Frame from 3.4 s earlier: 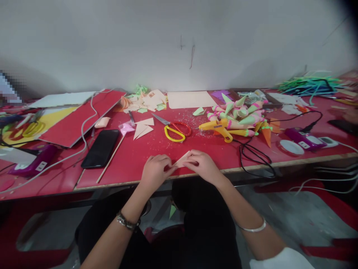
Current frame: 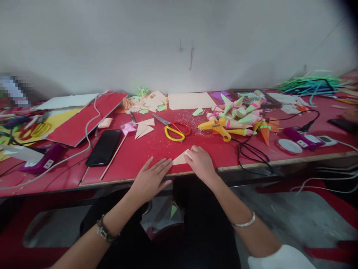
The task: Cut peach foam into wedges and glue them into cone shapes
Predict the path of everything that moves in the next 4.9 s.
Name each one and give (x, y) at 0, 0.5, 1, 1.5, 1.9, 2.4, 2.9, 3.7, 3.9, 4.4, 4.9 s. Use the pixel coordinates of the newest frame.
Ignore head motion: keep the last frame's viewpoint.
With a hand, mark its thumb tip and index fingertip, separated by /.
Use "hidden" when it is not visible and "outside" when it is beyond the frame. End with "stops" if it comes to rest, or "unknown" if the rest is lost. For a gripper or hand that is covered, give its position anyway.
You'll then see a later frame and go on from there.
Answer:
peach foam wedge: (181, 158) (186, 157) (185, 161) (184, 158) (187, 148) (186, 158) (182, 152) stops
long translucent glue stick: hidden hidden hidden hidden hidden hidden hidden (95, 126) (94, 121) (88, 115) (91, 90)
left hand: (172, 180)/(175, 164) (168, 180)/(170, 166) (166, 181)/(169, 166) (169, 178)/(170, 165) (180, 178)/(183, 157) (185, 186)/(191, 166) (183, 174)/(186, 156) (100, 130)/(91, 135) (96, 131)/(93, 136) (81, 115)/(77, 120) (56, 42)/(53, 40)
right hand: (186, 154)/(188, 157) (172, 180)/(172, 165) (194, 179)/(192, 164) (189, 160)/(190, 144) (190, 156)/(185, 158) (224, 138)/(221, 137) (217, 133)/(218, 129) stops

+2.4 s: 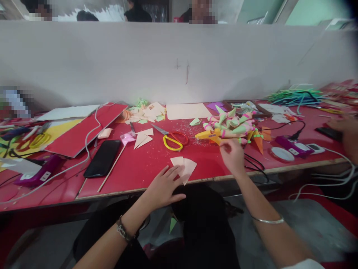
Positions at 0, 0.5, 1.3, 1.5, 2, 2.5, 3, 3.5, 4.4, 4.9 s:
peach foam wedge: (185, 167) (181, 162) stops
yellow hot glue gun: (211, 136) (211, 136) (211, 137) (212, 137) (211, 138) (210, 137) (209, 137) (206, 139) (197, 136) (195, 137)
long translucent glue stick: hidden hidden (96, 137) (95, 132) (90, 126) (96, 106) (120, 106) (144, 113) (136, 170) (114, 123)
left hand: (185, 197)/(190, 175) (182, 184)/(184, 166) (101, 140)/(91, 146) (96, 142)/(93, 146) (83, 126)/(79, 131) (70, 67)/(67, 65) (118, 99)/(121, 106) (152, 140)/(151, 145) (183, 139)/(185, 139) (187, 128)/(185, 134)
right hand: (220, 148)/(217, 146) (214, 143)/(215, 139) (214, 144)/(215, 140) (214, 143)/(215, 140) (214, 143)/(216, 141) (213, 143)/(215, 139) (212, 143)/(214, 139) (209, 144)/(210, 141) (200, 142)/(202, 138) (202, 138)/(202, 139)

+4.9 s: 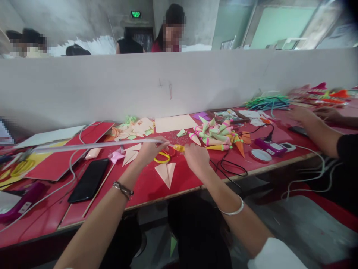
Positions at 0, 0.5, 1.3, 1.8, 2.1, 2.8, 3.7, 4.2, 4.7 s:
yellow hot glue gun: (180, 149) (180, 145) (177, 145) (177, 147) (191, 143) (191, 164) (189, 169) (190, 167) (192, 164)
long translucent glue stick: (98, 146) (158, 73) (199, 71) (214, 88) (247, 110) (215, 133) (214, 135) (215, 135) (217, 134)
left hand: (169, 142)/(169, 147) (175, 122)/(165, 133) (182, 128)/(172, 132) (185, 126)/(177, 131) (159, 140)/(160, 144) (162, 181)/(171, 178) stops
right hand: (186, 149)/(187, 150) (183, 144)/(186, 142) (181, 144)/(183, 139) (183, 146)/(183, 144) (190, 152)/(197, 143) (193, 173)/(198, 166) (195, 175)/(196, 173) (196, 174)/(197, 171) (198, 170)/(199, 168)

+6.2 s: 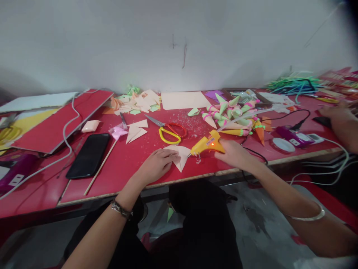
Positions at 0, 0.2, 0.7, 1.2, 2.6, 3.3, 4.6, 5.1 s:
peach foam wedge: (180, 156) (180, 156) (180, 157) (180, 156) (182, 157) (171, 140) (164, 135) (167, 137)
yellow hot glue gun: (208, 144) (206, 146) (211, 138) (217, 127) (204, 122) stops
long translucent glue stick: (249, 112) (249, 113) (261, 108) (287, 119) (266, 126) (268, 130) stops
left hand: (171, 162)/(181, 160) (172, 162)/(181, 160) (171, 162)/(181, 160) (171, 159)/(178, 156) (170, 152)/(171, 142) (157, 137)/(157, 129) (162, 145)/(161, 144) (161, 141)/(163, 148)
right hand: (215, 152)/(215, 148) (214, 153)/(214, 150) (219, 146)/(218, 143) (216, 136)/(219, 131) (207, 132)/(209, 125) (193, 142)/(189, 144) (165, 135)/(166, 137) (166, 136)/(167, 142)

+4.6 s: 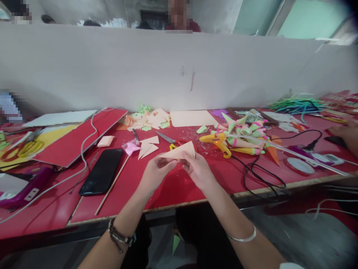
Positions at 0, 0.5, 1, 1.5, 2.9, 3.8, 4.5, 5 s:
peach foam wedge: (180, 152) (182, 154) (184, 157) (181, 158) (183, 159) (182, 157) (166, 162) (162, 161)
left hand: (178, 162)/(177, 161) (178, 158)/(178, 165) (177, 160)/(178, 171) (173, 158)/(174, 170) (165, 159)/(167, 158) (177, 169)/(177, 181) (166, 157)/(163, 173) (160, 155)/(160, 168)
right hand: (182, 152)/(182, 154) (182, 153)/(183, 159) (189, 152)/(188, 154) (189, 153)/(186, 157) (183, 160)/(187, 166) (177, 166)/(176, 169) (167, 178)/(172, 184) (168, 179)/(170, 185)

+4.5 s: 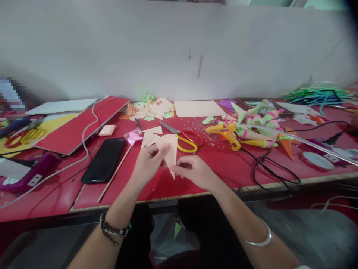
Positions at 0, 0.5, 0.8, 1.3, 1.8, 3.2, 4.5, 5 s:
peach foam wedge: (169, 151) (166, 150) (158, 143) (169, 144) (169, 144) (172, 135) (167, 140) (149, 133)
left hand: (170, 146)/(166, 162) (164, 143)/(164, 158) (155, 138)/(158, 150) (175, 154)/(172, 161) (166, 145)/(164, 156) (150, 135)/(148, 153) (170, 148)/(174, 143) (158, 139)/(160, 141)
right hand: (171, 168)/(176, 175) (172, 169)/(174, 176) (171, 173)/(173, 178) (175, 160)/(176, 170) (175, 163)/(175, 173) (178, 157)/(178, 168) (174, 163)/(174, 174) (174, 166)/(170, 173)

